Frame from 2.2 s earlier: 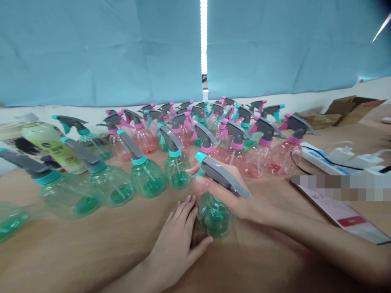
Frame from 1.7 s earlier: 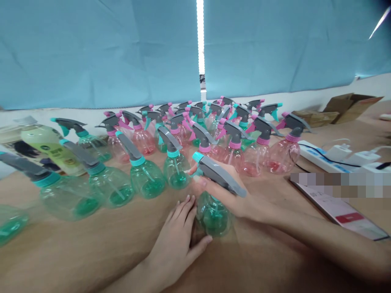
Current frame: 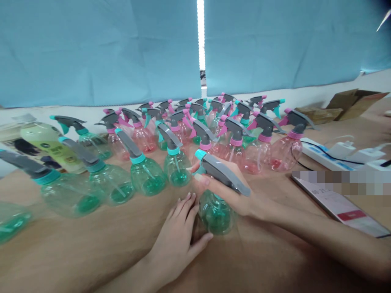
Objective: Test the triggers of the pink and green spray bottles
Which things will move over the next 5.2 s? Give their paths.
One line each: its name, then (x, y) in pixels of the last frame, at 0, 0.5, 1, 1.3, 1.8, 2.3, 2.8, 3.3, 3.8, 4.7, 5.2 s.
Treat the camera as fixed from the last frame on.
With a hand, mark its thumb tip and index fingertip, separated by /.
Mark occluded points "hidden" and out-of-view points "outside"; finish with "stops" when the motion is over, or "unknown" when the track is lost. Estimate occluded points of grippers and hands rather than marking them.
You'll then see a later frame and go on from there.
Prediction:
right hand: (198, 180)/(192, 172) (199, 180)/(192, 173) (199, 180)/(192, 173) (199, 180)/(192, 174) (197, 181)/(193, 176) (197, 180)/(195, 176) (200, 176)/(215, 186) (196, 186)/(192, 177) (198, 193)/(195, 178) (209, 193)/(207, 193) (207, 191)/(185, 173)

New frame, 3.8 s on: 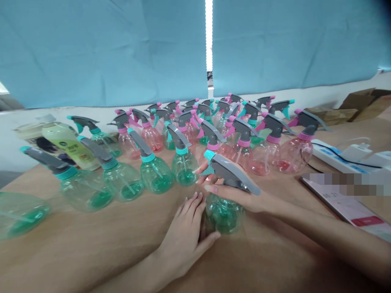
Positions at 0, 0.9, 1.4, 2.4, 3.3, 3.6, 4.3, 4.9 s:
green spray bottle: (224, 201) (224, 201) (224, 201) (225, 201) (167, 242) (105, 282) (30, 239) (37, 210)
green spray bottle: (81, 184) (81, 184) (81, 184) (81, 184) (81, 184) (81, 184) (81, 184) (83, 192)
left hand: (219, 233)/(210, 203) (219, 234)/(209, 203) (219, 233)/(209, 202) (219, 234)/(210, 203) (181, 275)/(166, 221) outside/(107, 251) (27, 263)/(0, 240) (39, 226)/(15, 211)
right hand: (208, 191)/(205, 176) (218, 191)/(216, 191) (217, 189)/(195, 172) (220, 190)/(208, 179) (139, 229)/(129, 208) (42, 289)/(42, 254) outside (43, 175)/(46, 157)

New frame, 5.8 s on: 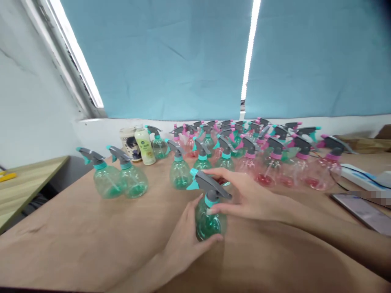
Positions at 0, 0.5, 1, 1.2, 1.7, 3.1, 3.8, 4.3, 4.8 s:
green spray bottle: (210, 212) (258, 202) (259, 190) (260, 189) (259, 189) (259, 188) (261, 191) stops
left hand: (219, 234)/(204, 196) (278, 229)/(257, 184) (241, 215)/(239, 192) (239, 213)/(239, 195) stops
right hand: (210, 212)/(201, 175) (254, 176)/(247, 172) (252, 165)/(252, 167) (254, 163)/(258, 171) (253, 165)/(252, 166) (253, 165)/(253, 166) (255, 170)/(250, 166) stops

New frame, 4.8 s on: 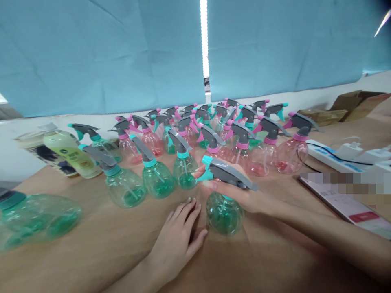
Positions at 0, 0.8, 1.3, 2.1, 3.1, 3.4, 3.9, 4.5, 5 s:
right hand: (207, 185)/(204, 178) (207, 184)/(205, 180) (207, 185)/(205, 178) (208, 180)/(221, 185) (209, 182)/(209, 180) (208, 178)/(222, 184) (209, 183)/(206, 178) (208, 183)/(206, 178) (209, 181)/(213, 182)

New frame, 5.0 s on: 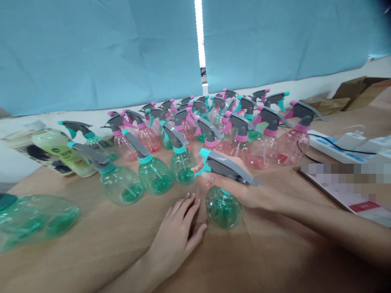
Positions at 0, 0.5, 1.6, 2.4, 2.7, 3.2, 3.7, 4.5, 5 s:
right hand: (206, 177)/(210, 178) (205, 179)/(208, 174) (206, 179)/(207, 170) (205, 179)/(208, 170) (205, 179)/(208, 171) (205, 180)/(209, 170) (205, 178)/(211, 170) (206, 178)/(208, 173) (204, 177)/(215, 179)

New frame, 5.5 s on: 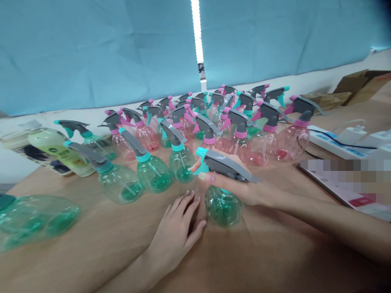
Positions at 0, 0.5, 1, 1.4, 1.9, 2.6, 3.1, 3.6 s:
green spray bottle: (223, 195) (223, 196) (223, 205) (223, 209) (222, 211) (191, 255) (163, 278) (152, 282)
left hand: (202, 221)/(201, 200) (203, 221)/(201, 200) (222, 250)/(210, 219) (204, 259)/(200, 231) (202, 259)/(199, 233) (179, 256)/(176, 232) (165, 258)/(166, 233) (163, 256)/(165, 235)

